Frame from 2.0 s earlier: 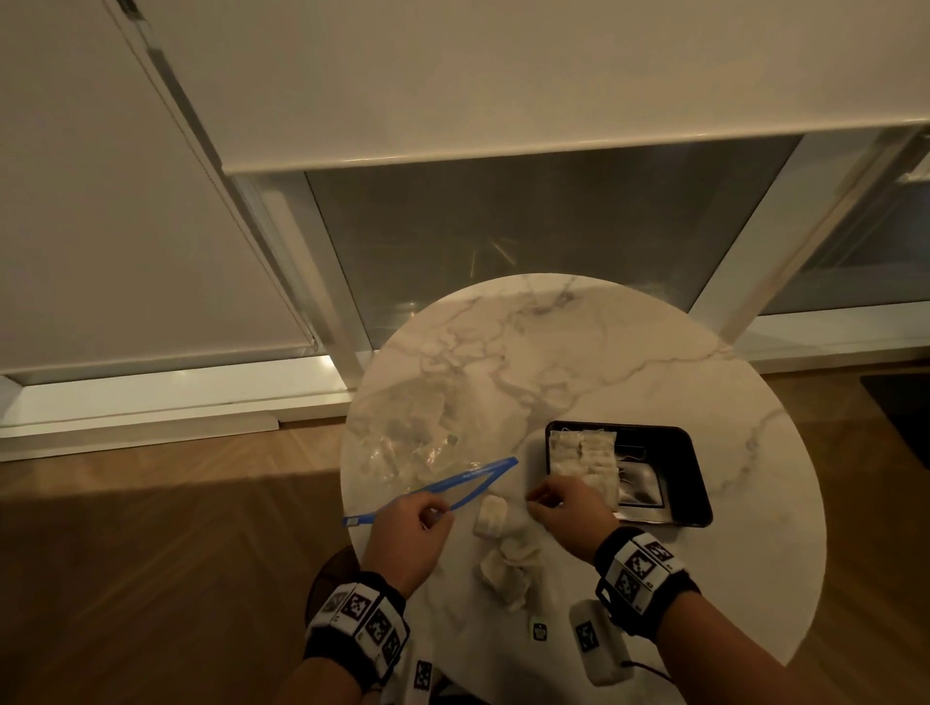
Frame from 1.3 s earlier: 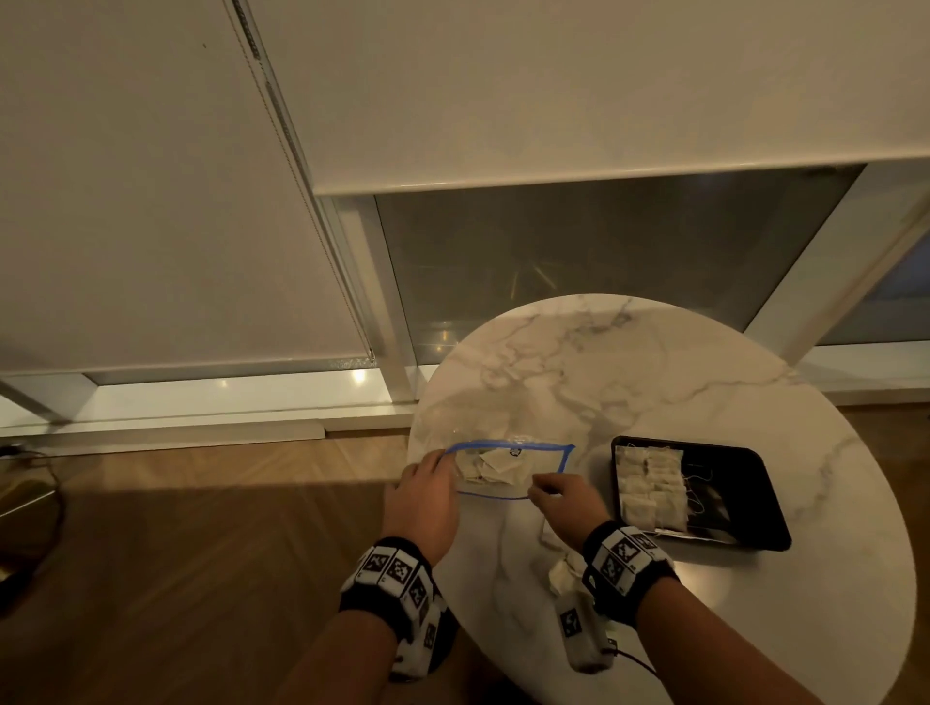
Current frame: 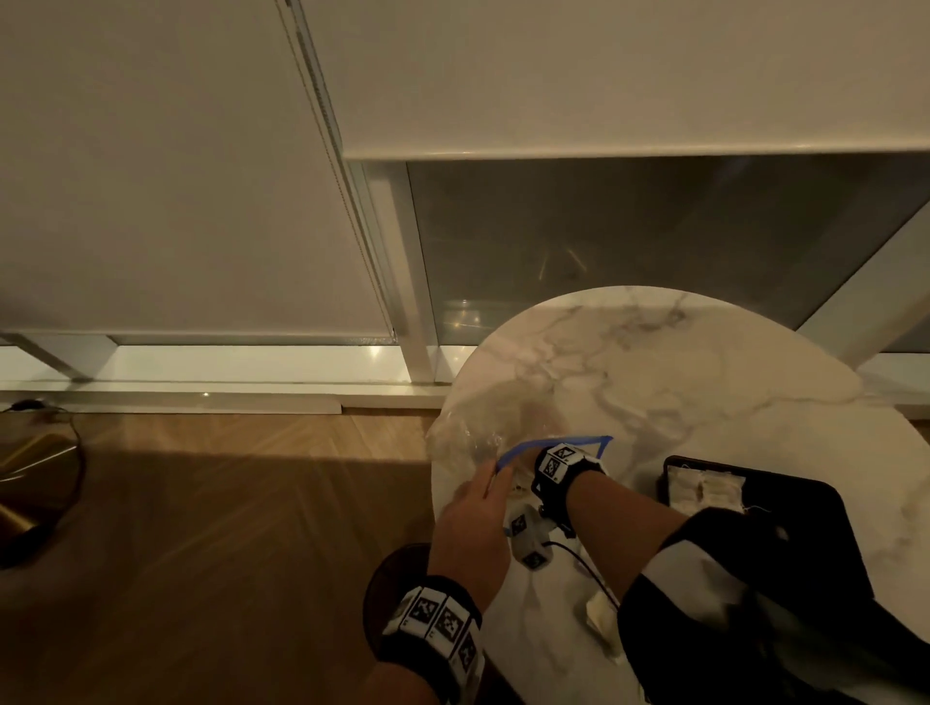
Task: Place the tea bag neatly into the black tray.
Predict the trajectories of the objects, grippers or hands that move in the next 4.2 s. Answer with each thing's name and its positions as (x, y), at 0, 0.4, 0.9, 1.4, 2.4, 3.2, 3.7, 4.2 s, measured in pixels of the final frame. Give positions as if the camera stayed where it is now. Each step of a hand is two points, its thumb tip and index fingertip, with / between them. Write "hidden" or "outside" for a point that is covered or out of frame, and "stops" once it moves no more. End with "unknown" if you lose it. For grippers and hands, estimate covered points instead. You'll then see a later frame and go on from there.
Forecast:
clear zip bag with blue seal: (506, 433) (506, 434) (512, 436) (512, 442) (519, 464) stops
bunch of white tea bags: hidden hidden hidden (522, 484) (649, 574) (640, 579) (640, 582) (628, 565)
left hand: (492, 521)/(506, 456) (491, 523)/(496, 461) (492, 517)/(500, 455) (499, 509)/(503, 454) (642, 572)/(652, 565) (630, 576)/(638, 571) (632, 577)/(630, 577) (621, 559)/(617, 545)
right hand: (519, 470)/(523, 466) (518, 475)/(516, 453) (516, 478)/(515, 467) (532, 482)/(517, 487) (664, 583)/(665, 544) (729, 630)/(723, 601) (734, 651)/(745, 618) (735, 634)/(738, 612)

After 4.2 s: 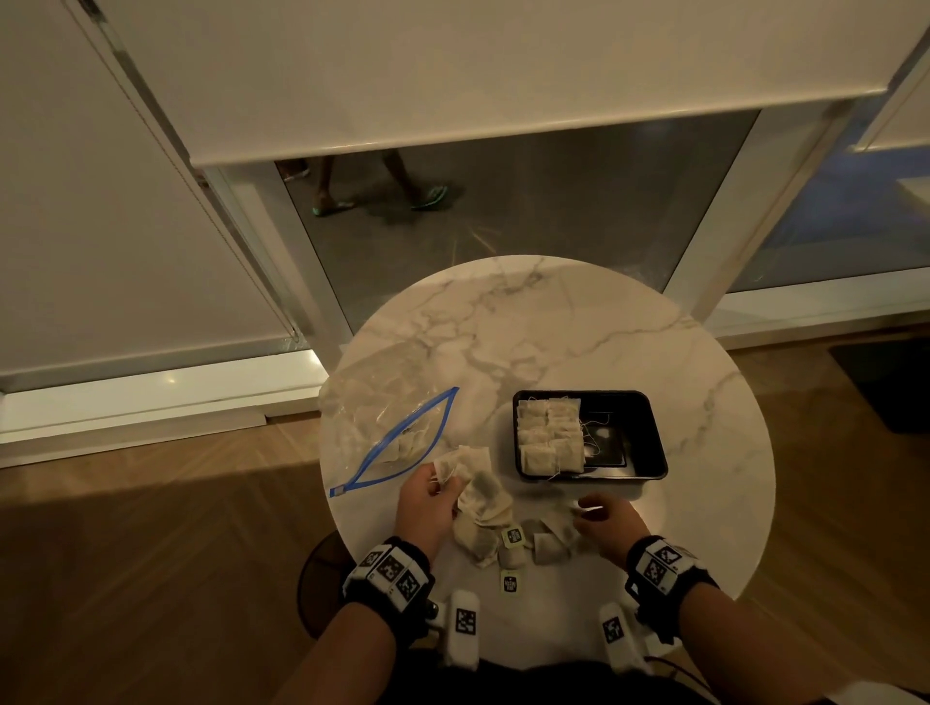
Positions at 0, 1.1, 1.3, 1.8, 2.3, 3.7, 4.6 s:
bunch of white tea bags: (471, 480) (479, 471) (477, 468) (481, 467) (483, 460) (477, 456) (476, 453)
white tea bag: hidden (554, 493) (582, 455) (573, 460) (563, 462) (580, 458) (568, 458)
left hand: (464, 476)/(463, 467) (461, 469)/(469, 458) (459, 467)/(469, 455) (463, 469)/(473, 462) (466, 461)/(474, 453) (465, 456)/(475, 445) (468, 452)/(476, 443)
right hand: (572, 522)/(580, 506) (568, 488)/(564, 476) (597, 446)/(591, 438) (590, 449)/(579, 445) (580, 447)/(572, 445) (593, 448)/(590, 441) (579, 450)/(585, 444)

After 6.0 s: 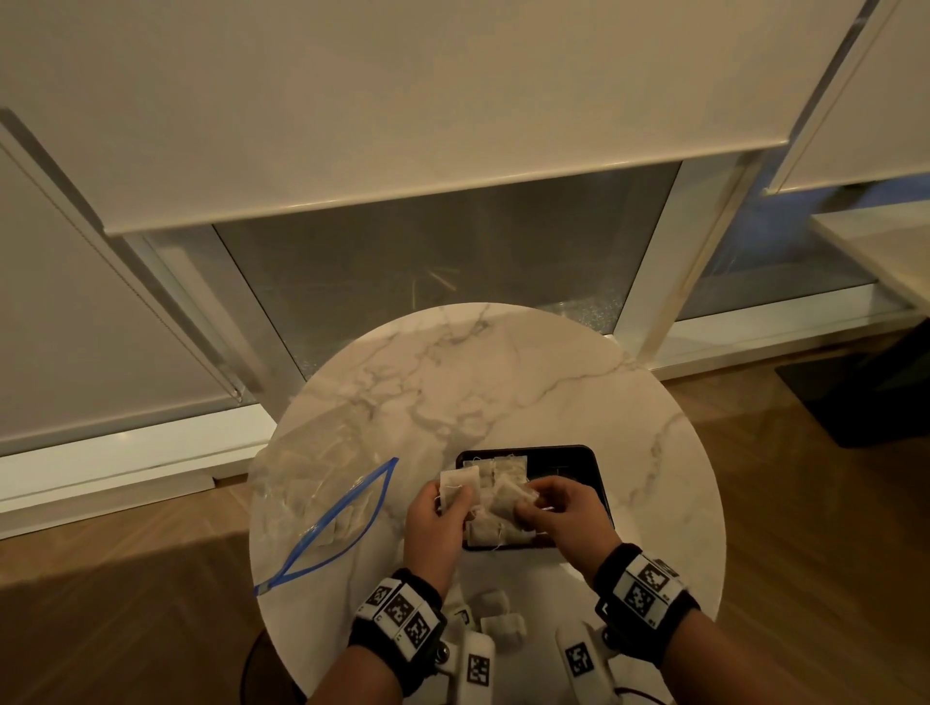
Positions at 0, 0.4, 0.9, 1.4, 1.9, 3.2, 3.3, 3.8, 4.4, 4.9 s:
white tea bag: (511, 500) (545, 492) (536, 477) (526, 457) (521, 452) stops
white tea bag: (459, 486) (462, 509) (459, 510) (460, 499) (455, 504) (492, 472) (514, 469) (526, 462) stops
left hand: (467, 489)/(469, 484) (471, 509)/(474, 510) (468, 509)/(463, 525) (461, 503)/(466, 510) (455, 506)/(463, 501) (473, 481)/(470, 470) (465, 493)/(461, 476) (452, 510)/(444, 484) (453, 508)/(445, 484) (447, 542)/(447, 544)
right hand: (518, 509)/(522, 492) (552, 506)/(547, 487) (550, 483)/(551, 477) (547, 455)/(542, 453) (535, 448)/(535, 450) (509, 478)/(508, 476) (528, 471)/(528, 466) (546, 463)/(541, 462) (539, 457)/(539, 454) (508, 512)/(509, 513)

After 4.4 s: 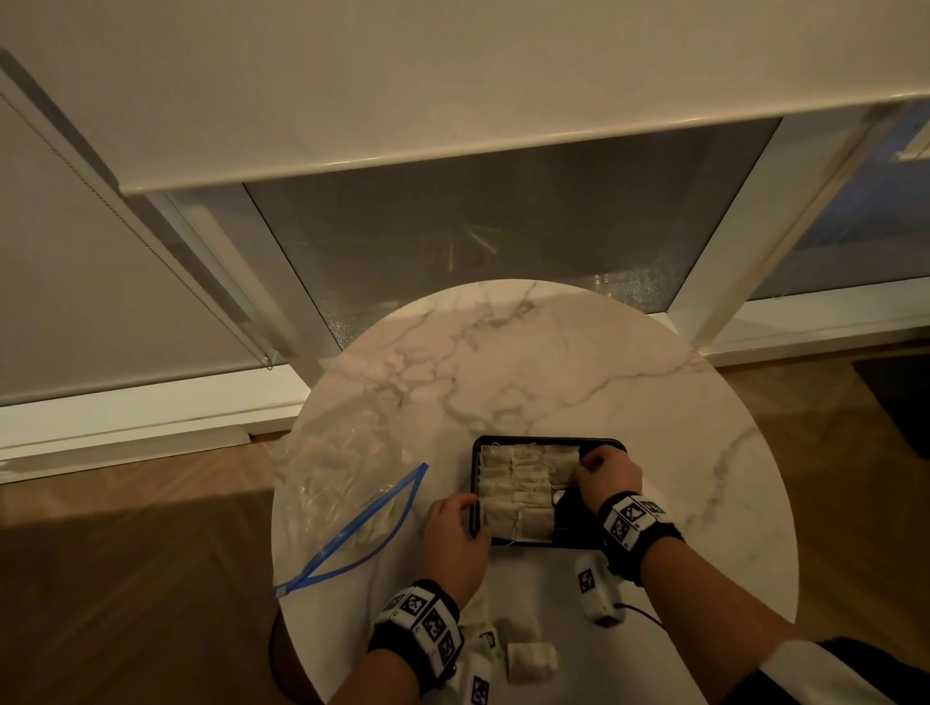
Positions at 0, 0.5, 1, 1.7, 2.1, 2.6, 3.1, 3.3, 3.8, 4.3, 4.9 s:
white tea bag: (530, 661) (530, 661) (529, 664) (538, 654) (546, 642) (553, 655) hidden hidden hidden hidden hidden
white tea bag: hidden hidden hidden (430, 627) (402, 626) (373, 620) (382, 627) stops
small clump of tea bags: hidden (471, 612) (471, 612) (471, 612) (471, 612) (461, 641) (522, 637) (527, 642) (455, 659) (455, 659) hidden
left hand: (486, 523)/(478, 495) (477, 565)/(477, 568) (444, 658)/(437, 646) (446, 650)/(424, 619) (391, 628)/(386, 633) (360, 619)/(357, 612) (418, 659)/(421, 652) (452, 677)/(451, 665) (366, 624)/(376, 607) (310, 567)/(310, 526) (262, 548)/(282, 488)
right hand: (584, 469)/(584, 464) (548, 540)/(549, 541) (529, 677)/(541, 641) (547, 658)/(555, 656) (535, 633)/(555, 617) (462, 667)/(462, 636) (529, 640)/(538, 632) (531, 637)/(535, 636) (552, 679)/(578, 639) (473, 618)/(476, 593) (307, 536)/(325, 547)

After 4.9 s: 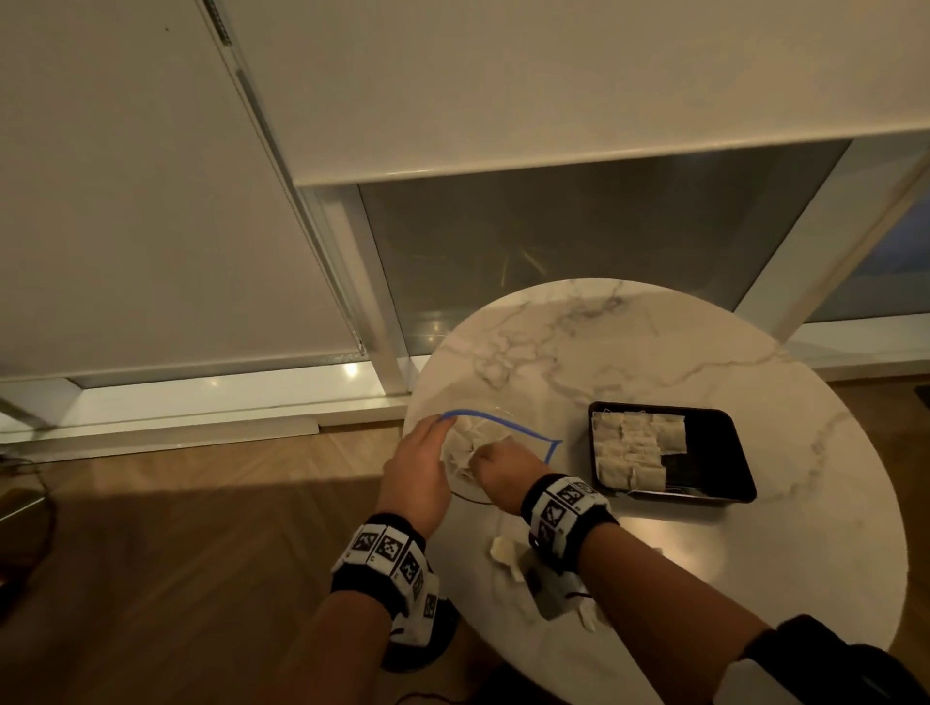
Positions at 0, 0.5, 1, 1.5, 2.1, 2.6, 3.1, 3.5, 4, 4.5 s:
clear zip bag with blue seal: (477, 433) (471, 430) (470, 435) (472, 439) (486, 447) (484, 458) stops
bunch of white tea bags: hidden hidden hidden hidden (543, 520) (673, 562) (799, 549) (756, 584) hidden hidden
white tea bag: hidden hidden hidden hidden (568, 479) (683, 503) (787, 493) (742, 528) (729, 521) (739, 477)
white tea bag: hidden hidden hidden hidden hidden hidden (732, 550) (680, 514) (676, 521) (667, 502)
left hand: (438, 464)/(454, 416) (463, 481)/(465, 438) (476, 507)/(463, 444) (478, 512)/(462, 447) (508, 517)/(495, 504) (672, 589)/(660, 539) (714, 555)/(720, 564) (670, 529)/(678, 538) (666, 536)/(675, 547) (656, 513)/(659, 521)
right hand: (473, 458)/(479, 475) (479, 454)/(476, 435) (483, 456)/(478, 445) (473, 471)/(468, 456) (549, 501)/(547, 497) (664, 530)/(652, 525) (771, 512)/(759, 513) (737, 537)/(733, 549) (735, 524)/(730, 546) (753, 471)/(748, 476)

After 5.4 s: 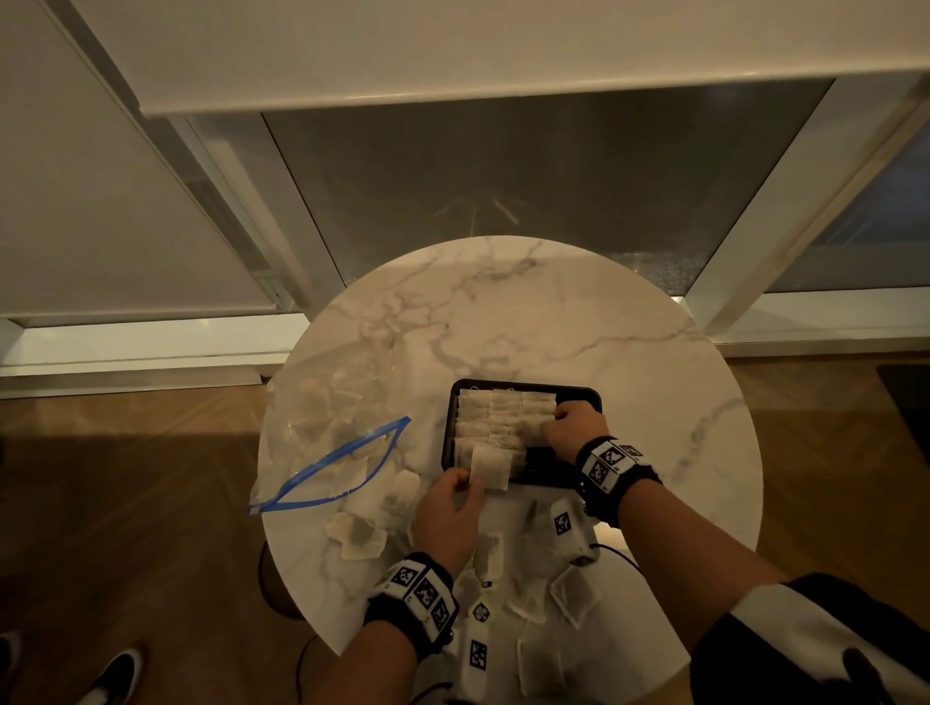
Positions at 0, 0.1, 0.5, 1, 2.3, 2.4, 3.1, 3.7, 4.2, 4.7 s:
white tea bag: (491, 467) (491, 468) (490, 467) (491, 461) (540, 435) stops
left hand: (477, 476)/(478, 478) (476, 476)/(478, 478) (475, 476)/(475, 479) (478, 471)/(481, 475) (464, 476)/(461, 464) (464, 475)/(460, 463) (461, 473)/(457, 458) (467, 479)/(458, 455) (542, 593)/(534, 582) (546, 654)/(540, 606)
right hand: (550, 430)/(551, 436) (551, 433)/(548, 437) (557, 424)/(554, 427) (565, 420)/(564, 412) (564, 439)/(558, 439) (562, 440)/(557, 442) (556, 434)/(553, 436) (560, 425)/(560, 423) (586, 534)/(590, 535) (582, 589)/(586, 573)

